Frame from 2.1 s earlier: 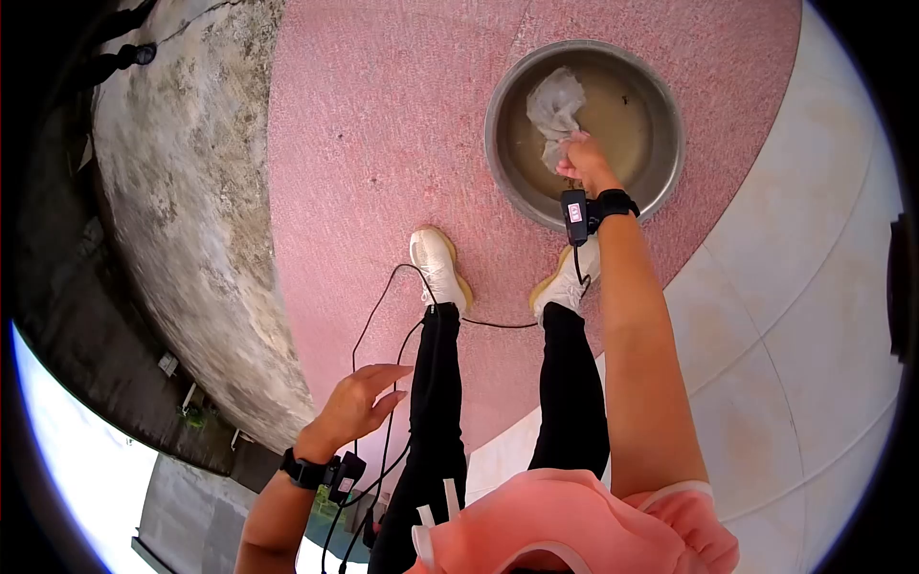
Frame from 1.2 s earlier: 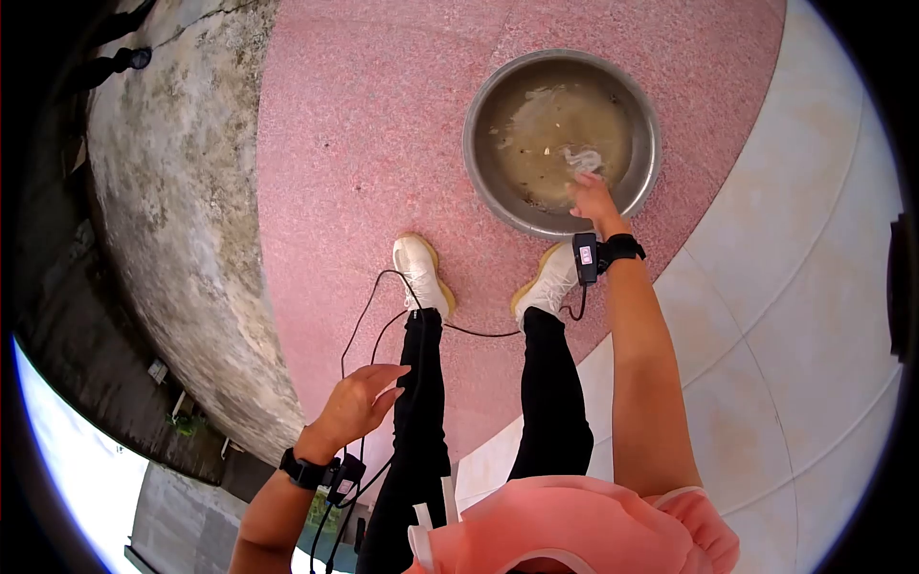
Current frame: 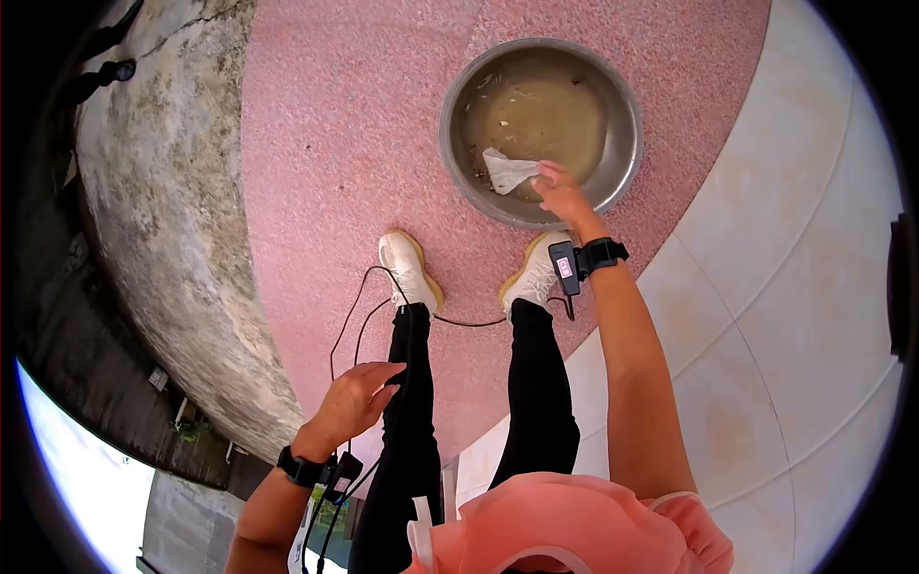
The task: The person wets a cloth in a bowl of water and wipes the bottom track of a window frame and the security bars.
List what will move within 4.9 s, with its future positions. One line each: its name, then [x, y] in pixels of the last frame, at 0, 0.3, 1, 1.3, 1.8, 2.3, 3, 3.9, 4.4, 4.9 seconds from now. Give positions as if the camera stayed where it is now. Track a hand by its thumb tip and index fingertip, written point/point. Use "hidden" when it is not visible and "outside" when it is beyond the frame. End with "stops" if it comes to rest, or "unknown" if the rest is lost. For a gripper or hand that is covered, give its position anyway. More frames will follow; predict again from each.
small white cloth: [508, 171] [562, 154] [529, 179] [567, 182] [594, 231] [604, 211] [564, 265] [583, 285] [691, 372] hidden
left hand: [392, 388]/[401, 367] [389, 389]/[398, 365] [384, 385]/[393, 363] [422, 380]/[438, 349] [559, 341]/[607, 262] [552, 341]/[617, 256] [546, 341]/[601, 276] [536, 379]/[606, 313] [405, 458]/[426, 420] unknown
right hand: [531, 179]/[534, 174] [527, 191]/[540, 170] [547, 182]/[544, 178] [569, 185]/[572, 188] [602, 213]/[596, 182] [615, 177]/[602, 156] [630, 168]/[612, 205] [599, 215]/[588, 231] [666, 384]/[700, 324] unknown

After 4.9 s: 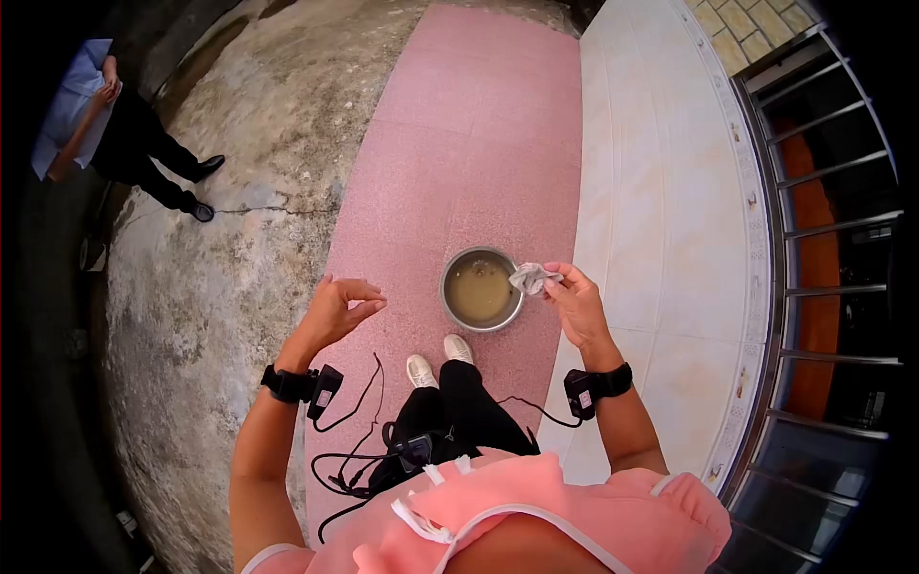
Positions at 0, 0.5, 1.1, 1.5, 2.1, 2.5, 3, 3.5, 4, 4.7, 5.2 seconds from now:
small white cloth: [531, 277] [532, 113] [621, 23] [682, 31] [743, 82] [749, 100] [757, 113] [755, 112] [755, 111] [757, 123] hidden
left hand: [381, 309]/[380, 301] [524, 102]/[525, 102] [629, 7]/[621, 12] [690, 30]/[682, 34] [726, 64]/[728, 70] [729, 64]/[730, 68] [730, 68]/[732, 73] [744, 94]/[757, 104] [771, 101]/[774, 106] [773, 114]/[772, 119] [774, 89]/[770, 97]
right hand: [543, 285]/[542, 273] [557, 127]/[553, 125] [627, 32]/[631, 33] [680, 30]/[692, 30] [741, 83]/[746, 87] [748, 105]/[754, 102] [751, 111]/[756, 112] [749, 110]/[753, 112] [748, 107]/[753, 110] [745, 118]/[747, 122] [748, 124]/[751, 130]

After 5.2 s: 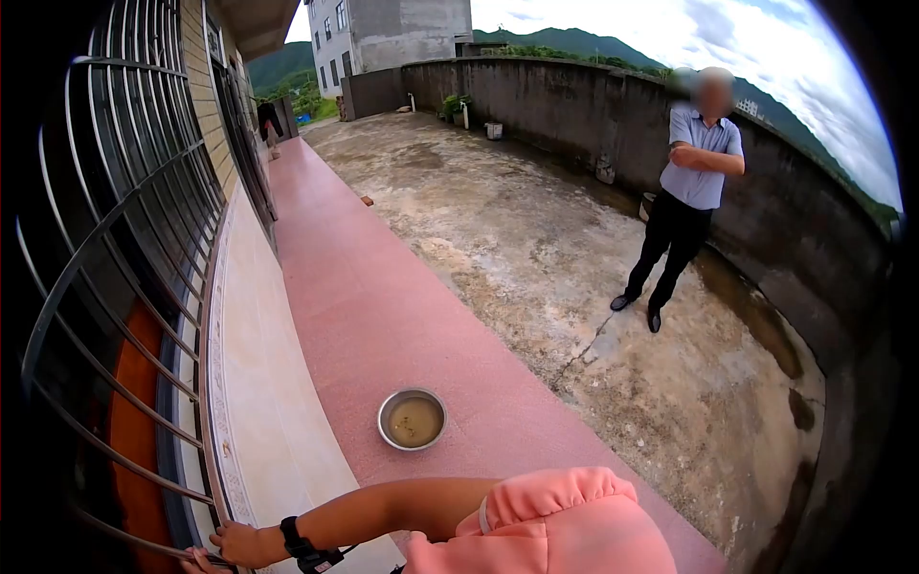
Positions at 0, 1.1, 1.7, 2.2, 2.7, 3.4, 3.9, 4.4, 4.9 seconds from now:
small white cloth: hidden [213, 471] [202, 479] [202, 432] [192, 411] [212, 404] [196, 374] [192, 349] [197, 350]
right hand: [237, 559]/[231, 551] [228, 473]/[213, 468] [214, 467]/[201, 466] [218, 428]/[202, 424] [211, 403]/[192, 403] [213, 399]/[198, 397] [207, 361]/[191, 362] [201, 349]/[194, 343] [205, 347]/[195, 346]

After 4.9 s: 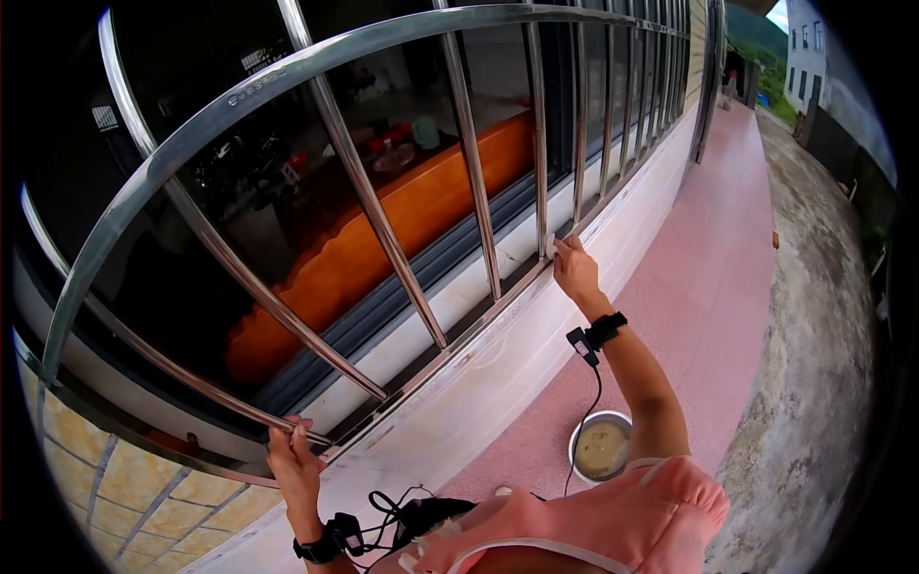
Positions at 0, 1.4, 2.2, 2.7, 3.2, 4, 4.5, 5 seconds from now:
small white cloth: [551, 245] [581, 235] [515, 301] [450, 292] [437, 307] [455, 304] [434, 319] [386, 357]
right hand: [562, 253]/[554, 240] [568, 254]/[568, 249] [508, 303]/[517, 297] [470, 309]/[439, 290] [457, 310]/[437, 310] [466, 308]/[460, 309] [441, 314]/[436, 305] [389, 357]/[373, 352]

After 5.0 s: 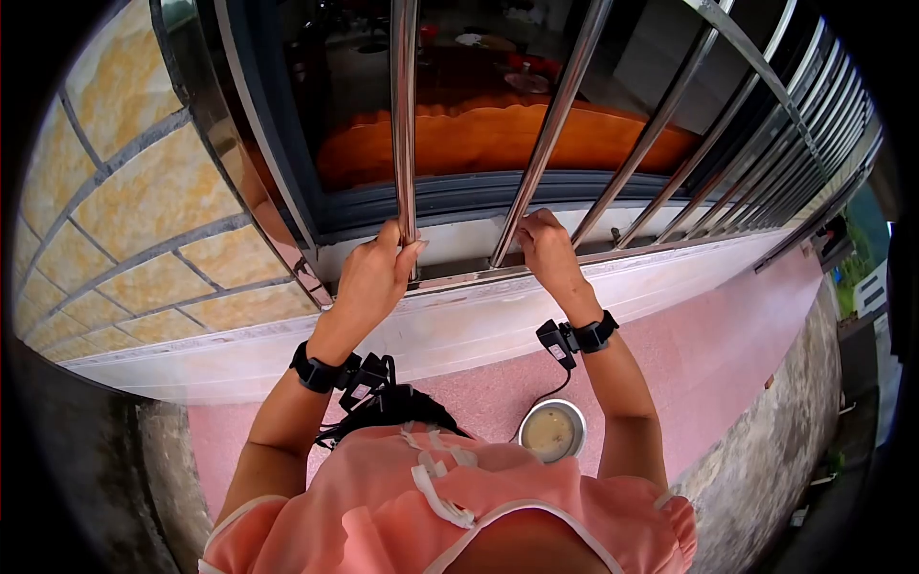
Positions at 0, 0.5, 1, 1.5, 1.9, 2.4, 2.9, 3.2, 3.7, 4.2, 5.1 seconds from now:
small white cloth: [523, 232] [519, 238] [492, 239] [514, 239] [531, 223] [515, 226] [498, 231] [529, 244] [424, 238] [365, 253] [353, 237]
left hand: [418, 248]/[406, 236] [420, 247]/[404, 240] [420, 248]/[404, 240] [416, 246]/[405, 236] [416, 245]/[406, 235] [417, 247]/[407, 235] [409, 257]/[408, 232] [388, 288]/[390, 259] [377, 301]/[383, 283] [362, 303]/[375, 280] [369, 265]/[368, 256]
right hand: [525, 235]/[514, 220] [526, 254]/[504, 249] [528, 256]/[496, 245] [526, 255]/[522, 251] [529, 245]/[525, 240] [528, 254]/[518, 245] [513, 249]/[488, 241] [554, 241]/[540, 235] [436, 263]/[411, 253] [408, 259]/[379, 245] [436, 268]/[422, 262]

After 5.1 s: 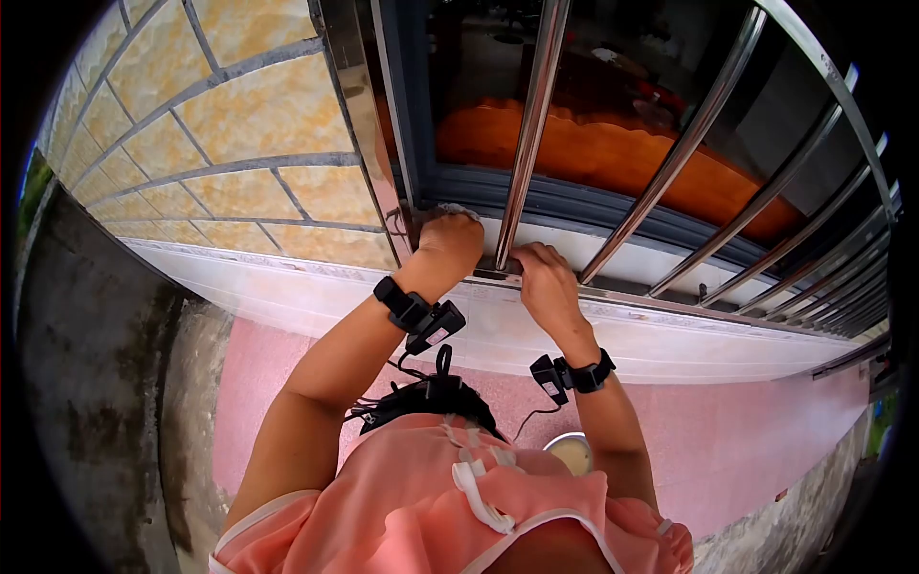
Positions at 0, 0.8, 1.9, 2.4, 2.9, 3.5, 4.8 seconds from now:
small white cloth: [454, 211] hidden [488, 247] [486, 253] [487, 262] [488, 272] [497, 271]
left hand: [462, 242]/[463, 234] [480, 244]/[478, 243] [476, 276]/[488, 263] [467, 273]/[481, 261] [440, 271]/[437, 255] [473, 301]/[490, 292] [473, 253]/[496, 230]

